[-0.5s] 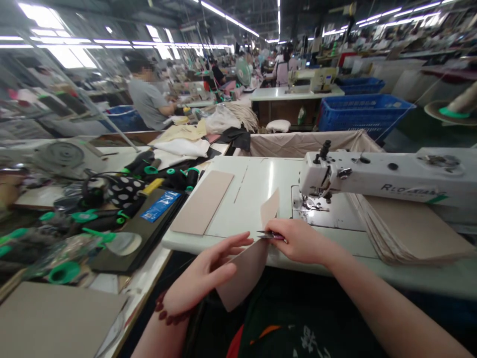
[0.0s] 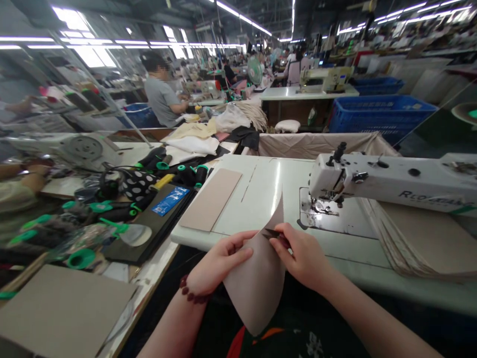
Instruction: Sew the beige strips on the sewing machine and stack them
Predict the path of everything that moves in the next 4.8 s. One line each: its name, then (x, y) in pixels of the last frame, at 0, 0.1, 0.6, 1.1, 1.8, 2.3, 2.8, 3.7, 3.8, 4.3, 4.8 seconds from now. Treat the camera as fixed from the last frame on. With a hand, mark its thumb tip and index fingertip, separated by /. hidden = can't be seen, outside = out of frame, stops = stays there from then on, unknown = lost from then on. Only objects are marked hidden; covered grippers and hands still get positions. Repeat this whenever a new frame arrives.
beige fabric strip: (258, 271) (258, 271) (263, 276) (273, 281) (275, 281) (278, 271) (275, 271) (258, 226) stops
thread snips: (274, 235) (273, 237) (279, 239) (283, 240) (282, 242) (300, 241) (297, 245) (293, 244) (287, 246) (281, 243) (279, 244)
left hand: (253, 250)/(259, 233) (254, 250)/(261, 234) (263, 253)/(269, 234) (262, 254)/(270, 238) (267, 257)/(274, 241) (270, 256)/(277, 239) (268, 254)/(275, 237) (269, 257)/(270, 247) (269, 258)/(269, 248) (269, 244)/(265, 244) (270, 245)/(268, 248)
right hand: (276, 242)/(275, 237) (275, 244)/(275, 240) (285, 239)/(282, 244) (288, 250)/(287, 242) (287, 251)/(287, 252) (284, 253)/(290, 243) (288, 247)/(296, 256) (289, 247)/(296, 249) (285, 247)/(291, 249) (281, 247)/(286, 246) (279, 248)/(284, 247)

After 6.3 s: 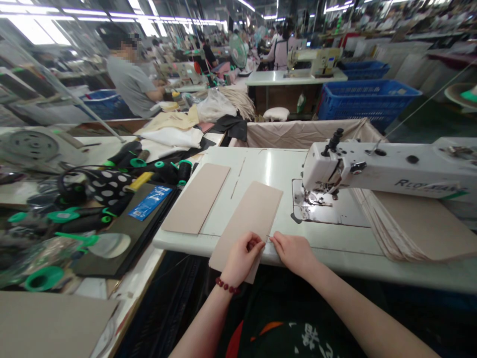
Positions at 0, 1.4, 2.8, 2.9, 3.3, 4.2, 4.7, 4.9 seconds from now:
beige fabric strip: (249, 223) (269, 225) (281, 256) (277, 266) (286, 243) (274, 288) (271, 295) (271, 294)
thread snips: (273, 240) (279, 240) (293, 257) (295, 254) (292, 255) (300, 253) (280, 255) (280, 255)
left hand: (264, 244)/(263, 248) (247, 245)/(257, 234) (261, 270)/(273, 253) (259, 270)/(271, 253) (260, 271)/(275, 257) (266, 270)/(273, 251) stops
right hand: (273, 239)/(279, 244) (277, 247)/(277, 244) (280, 257)/(280, 257) (284, 255)/(282, 256) (281, 259)/(283, 262) (289, 259)/(291, 256) (283, 265)/(287, 264) (286, 261)/(290, 264)

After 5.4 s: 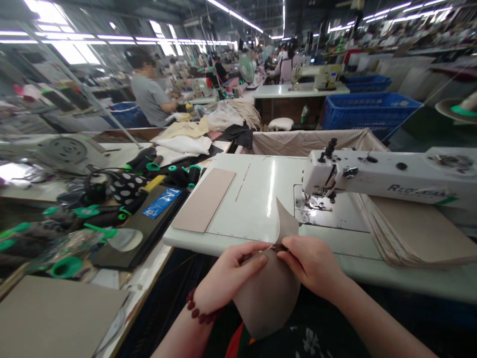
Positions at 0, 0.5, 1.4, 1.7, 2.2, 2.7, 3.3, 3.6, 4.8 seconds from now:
beige fabric strip: (270, 279) (271, 279) (259, 241) (248, 192) (246, 199) (242, 207) stops
beige fabric strip: (418, 228) (418, 228) (418, 228) (418, 228) (430, 217) (335, 270) (298, 260) (291, 241) (291, 242)
thread snips: (279, 248) (280, 247) (313, 234) (423, 242) (469, 250) (308, 296) (312, 230) (308, 223) (308, 222)
left hand: (266, 257)/(272, 242) (267, 258)/(273, 240) (243, 230)/(250, 216) (251, 215)/(252, 204) (257, 220)/(255, 210) (323, 266)/(333, 247) (295, 234)/(300, 220) (293, 225)/(297, 212) (298, 209)/(303, 201)
right hand: (281, 255)/(286, 256) (282, 255)/(288, 259) (310, 242)/(309, 241) (397, 241)/(403, 225) (457, 255)/(446, 244) (311, 297)/(311, 296) (316, 233)/(307, 218) (312, 225)/(303, 209) (311, 224)/(304, 208)

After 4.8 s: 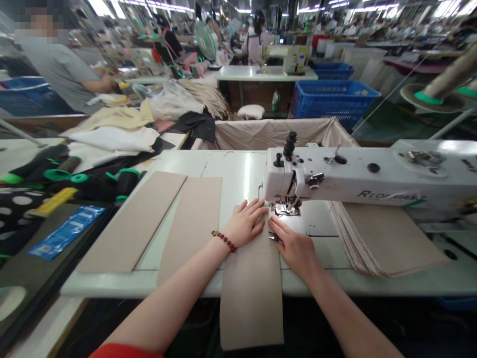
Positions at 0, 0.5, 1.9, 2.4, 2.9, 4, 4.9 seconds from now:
beige fabric strip: (253, 268) (253, 267) (256, 263) (255, 237) (252, 218) (251, 189) (251, 181)
left hand: (263, 222)/(269, 211) (263, 221)/(270, 211) (260, 268)/(268, 249) (259, 269)/(267, 251) (259, 276)/(268, 257) (265, 245)/(267, 223) (264, 228)/(266, 210)

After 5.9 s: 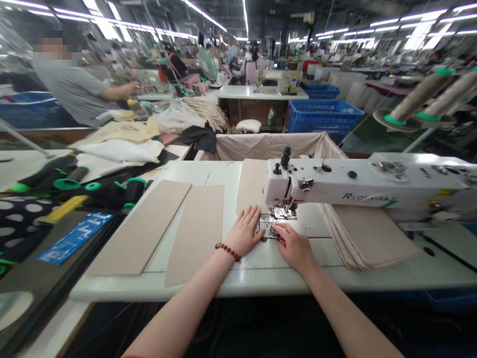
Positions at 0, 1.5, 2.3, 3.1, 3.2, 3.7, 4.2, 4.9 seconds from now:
beige fabric strip: (253, 186) (277, 346) (275, 326) (263, 261) stops
thread snips: (276, 237) (347, 295) (344, 288) (331, 291) (334, 294) (340, 308) (354, 313) (360, 342)
left hand: (264, 230)/(262, 209) (204, 273)/(216, 263) (205, 270)/(218, 258) (214, 279)/(223, 272) (230, 282)/(239, 269) (317, 294)/(320, 277) (320, 295)/(326, 294) (320, 298)/(328, 298)
right hand: (282, 239)/(273, 226) (327, 304)/(327, 304) (328, 299)/(326, 295) (330, 292)/(320, 278) (332, 293)/(322, 281) (332, 305)/(327, 306) (348, 307)/(338, 312) (344, 328)/(342, 340)

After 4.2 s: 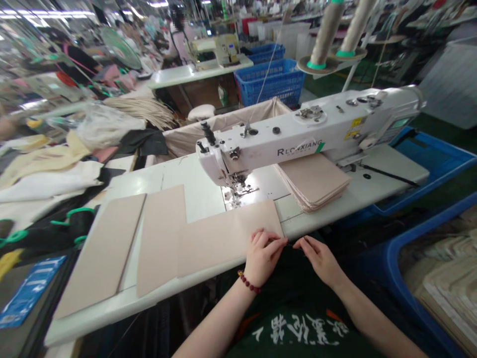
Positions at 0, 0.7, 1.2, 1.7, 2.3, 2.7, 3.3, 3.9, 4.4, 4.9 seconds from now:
beige fabric strip: (229, 238) (229, 240) (229, 239) (228, 241) (232, 236) (228, 237) (253, 287) (251, 319) (227, 299) (48, 246)
thread snips: (307, 247) (311, 265) (290, 247) (287, 246) (294, 239) (281, 246) (313, 220) (319, 223) (278, 219) (245, 239)
left hand: (281, 245)/(287, 242) (283, 247)/(288, 244) (283, 251)/(287, 249) (284, 251)/(287, 250) (216, 300)/(216, 305) (207, 289)/(199, 272) (184, 277)/(188, 277) (180, 283)/(183, 286) (135, 308)/(156, 292) (43, 290)/(76, 264)
right hand: (301, 244)/(297, 251) (298, 261)/(300, 270) (292, 254)/(293, 255) (291, 251)/(292, 257) (288, 244)/(290, 233) (281, 248)/(270, 239) (293, 231)/(295, 227) (295, 233)/(297, 233) (260, 230)/(262, 225) (237, 244)/(234, 236)

